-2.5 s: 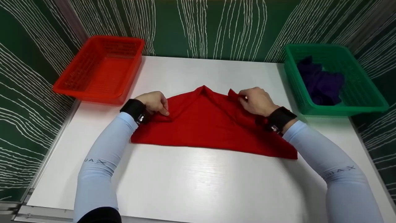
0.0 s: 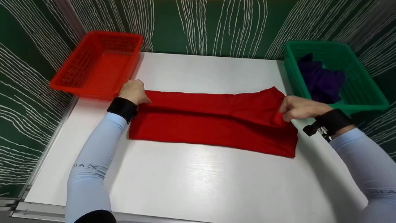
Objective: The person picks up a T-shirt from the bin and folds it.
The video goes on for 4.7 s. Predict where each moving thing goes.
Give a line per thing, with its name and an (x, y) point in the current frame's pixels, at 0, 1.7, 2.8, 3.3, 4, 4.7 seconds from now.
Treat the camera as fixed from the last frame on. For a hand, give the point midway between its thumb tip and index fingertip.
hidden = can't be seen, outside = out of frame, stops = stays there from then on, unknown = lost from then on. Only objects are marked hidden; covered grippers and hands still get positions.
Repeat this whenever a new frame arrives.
left hand: (154, 96) (174, 108) (204, 101) (169, 98) (191, 109) unknown
right hand: (298, 116) (259, 129) (240, 103) (273, 97) (237, 126) unknown

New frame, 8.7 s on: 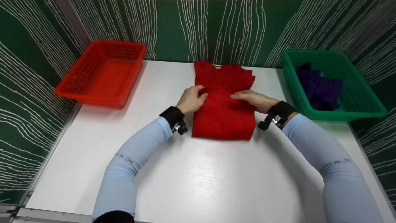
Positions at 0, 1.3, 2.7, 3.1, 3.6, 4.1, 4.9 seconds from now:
left hand: (214, 91) (231, 116) (215, 127) (207, 125) (202, 127) (201, 127) (211, 80)
right hand: (238, 99) (226, 110) (246, 127) (251, 120) (254, 131) (254, 120) (254, 83)

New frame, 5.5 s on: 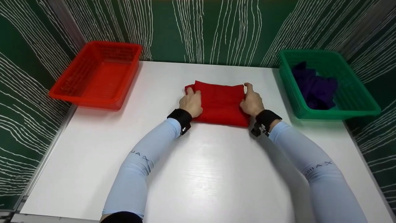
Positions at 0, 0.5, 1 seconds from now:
left hand: (208, 99) (227, 100) (225, 103)
right hand: (252, 91) (224, 94) (226, 100)

